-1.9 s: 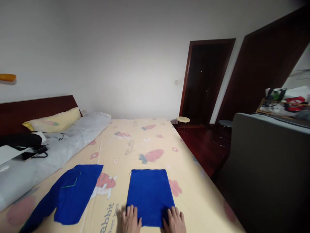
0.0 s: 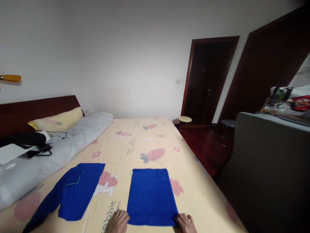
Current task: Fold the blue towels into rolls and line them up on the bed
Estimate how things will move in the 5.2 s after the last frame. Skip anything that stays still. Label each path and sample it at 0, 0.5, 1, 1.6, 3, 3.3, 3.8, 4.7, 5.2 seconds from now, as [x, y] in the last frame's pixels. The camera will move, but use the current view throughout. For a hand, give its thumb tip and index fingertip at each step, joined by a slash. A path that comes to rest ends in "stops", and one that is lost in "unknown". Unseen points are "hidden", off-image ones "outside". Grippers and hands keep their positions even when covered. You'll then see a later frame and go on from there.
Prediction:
blue towel: [151, 198] [151, 200] [151, 197] [151, 197] [149, 203] [149, 202] [150, 201] [150, 200] [148, 208]

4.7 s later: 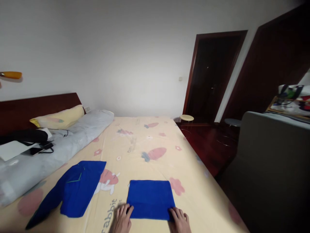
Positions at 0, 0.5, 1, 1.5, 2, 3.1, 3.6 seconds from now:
blue towel: [151, 199] [149, 207] [149, 203] [149, 206] [149, 207] [148, 194] [149, 193]
left hand: [125, 221]/[132, 207] [123, 215]/[127, 210] [148, 223]/[150, 208] [128, 225]/[131, 209] [129, 223]/[134, 207] [139, 194]/[143, 186] [128, 202]/[132, 190]
right hand: [173, 220]/[168, 209] [171, 214]/[168, 209] [155, 223]/[149, 211] [172, 225]/[166, 210] [169, 221]/[164, 209] [154, 198]/[149, 190] [164, 200]/[163, 192]

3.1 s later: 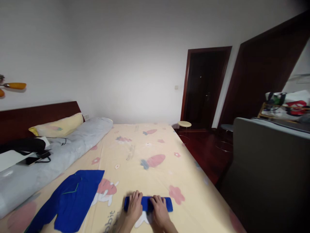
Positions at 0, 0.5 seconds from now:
left hand: [138, 204]/[142, 196] [127, 214]/[131, 200]
right hand: [154, 208]/[149, 199] [165, 210]/[163, 201]

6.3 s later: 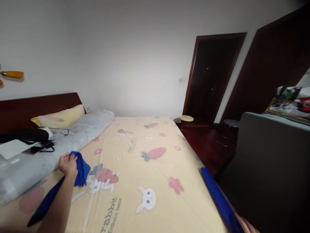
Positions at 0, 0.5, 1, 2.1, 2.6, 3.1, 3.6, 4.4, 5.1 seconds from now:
blue towel: hidden [218, 196] [223, 204] stops
blue towel with white tag: [80, 169] [100, 154] [155, 173] [149, 190] [149, 195] [153, 202] [153, 198] [148, 199] [149, 190]
left hand: [74, 151]/[70, 155] [96, 141]/[94, 139] [138, 156]/[137, 155] [160, 200]/[158, 194] [159, 205]/[157, 211] [113, 189]/[114, 189] [94, 176]/[93, 175] [98, 168]/[96, 170] unknown

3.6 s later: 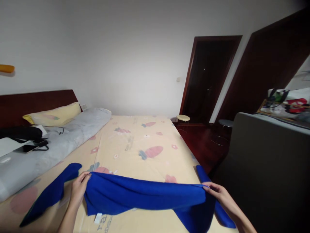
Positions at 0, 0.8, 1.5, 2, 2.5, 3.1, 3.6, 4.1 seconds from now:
blue towel with white tag: [149, 195] [145, 197] [146, 188] [146, 190] [145, 191] stops
left hand: [91, 174]/[90, 174] [94, 167]/[93, 169] unknown
right hand: [204, 186]/[201, 186] [198, 173]/[198, 173] [182, 164]/[182, 164] [185, 191]/[183, 185] [201, 213]/[201, 217] [202, 215]/[208, 227] [206, 221]/[213, 232] [197, 212]/[193, 208]

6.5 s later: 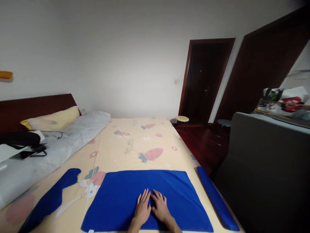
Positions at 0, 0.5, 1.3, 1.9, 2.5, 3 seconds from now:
left hand: [146, 205]/[151, 190] [104, 207]/[107, 197] [114, 188]/[114, 181] [131, 182]/[131, 174] [114, 176]/[109, 171] [144, 180]/[144, 172]
right hand: [155, 207]/[150, 193] [186, 203]/[186, 195] [184, 189]/[184, 183] [159, 182]/[158, 175] [178, 178]/[182, 172] [149, 179]/[149, 172]

